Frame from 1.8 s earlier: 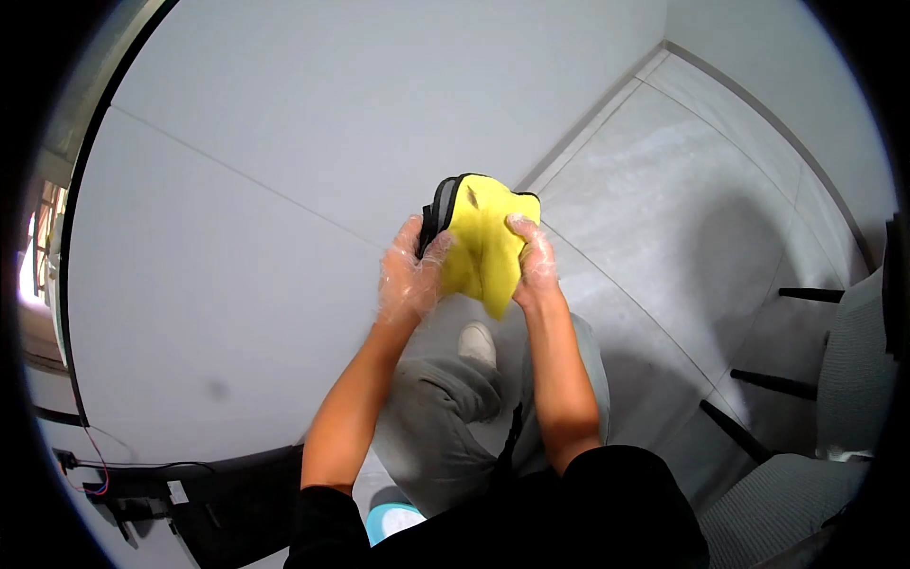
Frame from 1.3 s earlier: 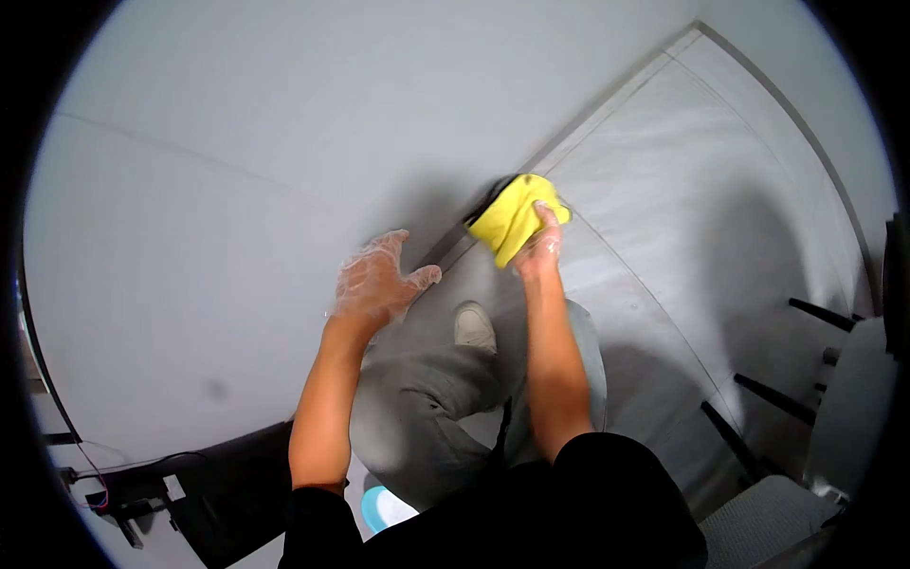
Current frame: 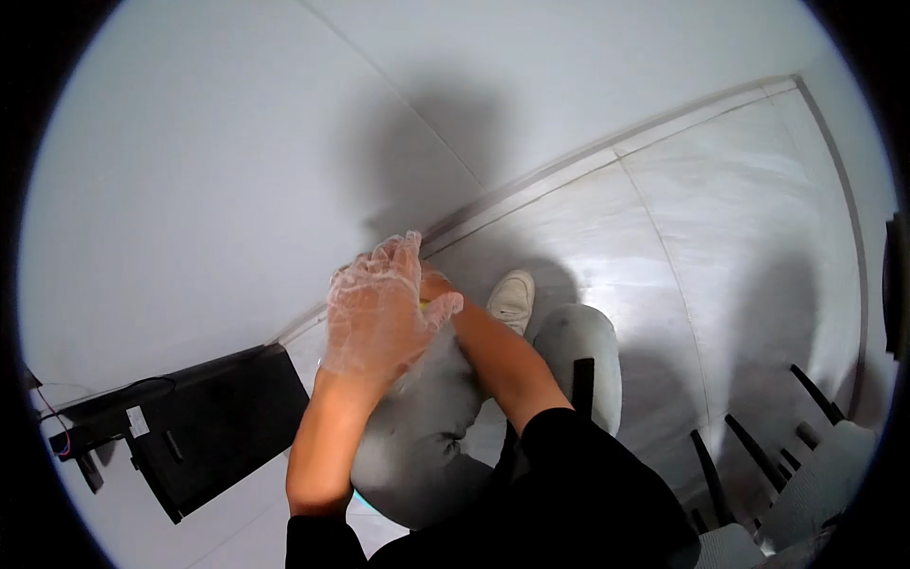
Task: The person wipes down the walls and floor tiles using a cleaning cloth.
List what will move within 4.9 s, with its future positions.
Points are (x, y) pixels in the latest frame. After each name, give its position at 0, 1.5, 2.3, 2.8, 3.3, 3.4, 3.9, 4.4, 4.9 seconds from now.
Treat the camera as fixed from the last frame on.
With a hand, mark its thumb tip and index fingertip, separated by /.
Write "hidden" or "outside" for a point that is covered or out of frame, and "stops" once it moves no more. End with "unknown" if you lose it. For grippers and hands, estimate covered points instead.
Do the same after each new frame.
yellow cleaning cloth with black trim: hidden (629, 234) (659, 251) (738, 272) (700, 240) (713, 236) (700, 175) (671, 182) (640, 185)
left hand: (454, 296)/(405, 234) (659, 205)/(649, 206) (598, 144)/(611, 116) (612, 165)/(690, 138) (662, 140)/(625, 111) (667, 147)/(630, 119) (691, 161)/(676, 123) (673, 243)/(670, 176) unknown
right hand: (394, 274)/(397, 263) (612, 252)/(626, 207) (743, 279)/(749, 247) (789, 325)/(804, 301) (776, 284)/(773, 275) (781, 284)/(774, 277) (716, 287)/(732, 210) (691, 194)/(656, 162) (691, 183)/(666, 150)

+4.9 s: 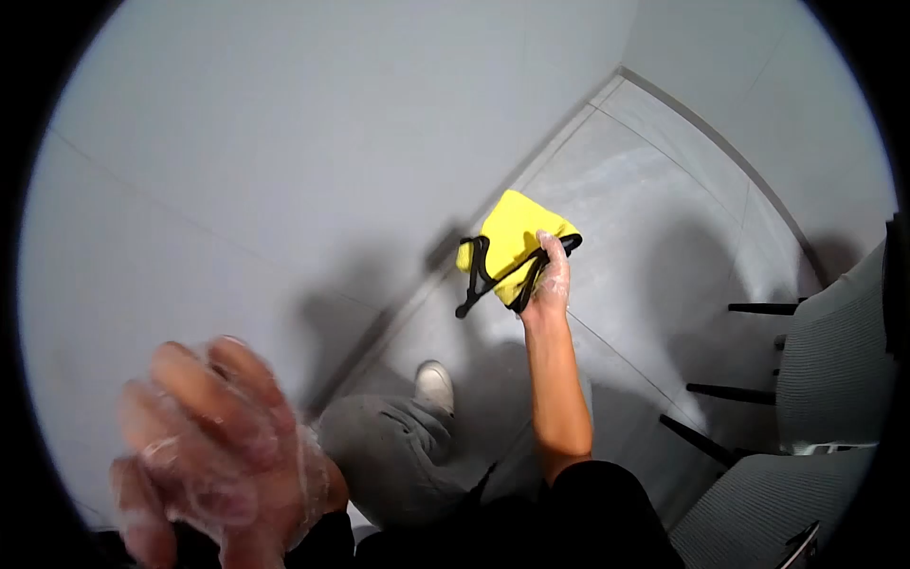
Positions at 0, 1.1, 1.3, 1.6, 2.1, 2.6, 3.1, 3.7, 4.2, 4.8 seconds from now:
yellow cleaning cloth with black trim: (518, 246) (515, 250) (513, 249) (514, 250) (510, 250) (517, 251) (516, 251) (516, 249) (167, 70) (247, 150)
left hand: outside/(197, 512) (251, 432)/(242, 425) (241, 523)/(259, 453) (229, 507)/(244, 443) (193, 393)/(206, 352) (197, 365)/(205, 324) (193, 341)/(194, 292) (229, 306)/(194, 244) (263, 284)/(174, 268) (292, 273)/(203, 253)
right hand: (542, 231)/(526, 221) (541, 231)/(526, 225) (544, 231)/(531, 225) (541, 231)/(526, 225) (540, 229)/(526, 221) (542, 233)/(531, 223) (543, 232)/(531, 223) (542, 236)/(528, 226) (152, 136)/(119, 79) (238, 179)/(188, 193)

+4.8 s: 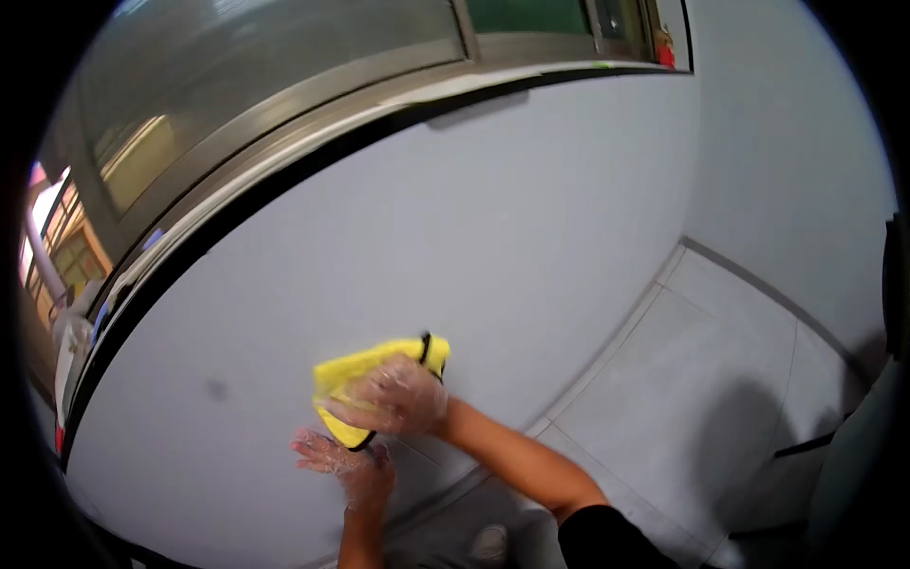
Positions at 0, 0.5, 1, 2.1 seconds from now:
yellow cleaning cloth with black trim: (375, 381) (578, 302) (445, 381) (475, 415)
left hand: (381, 444)/(316, 418) (386, 447)/(314, 417) (345, 481)/(319, 432) (343, 479)/(330, 431)
right hand: (366, 396)/(333, 401) (567, 285)/(556, 306) (435, 389)/(446, 363) (452, 414)/(465, 404)

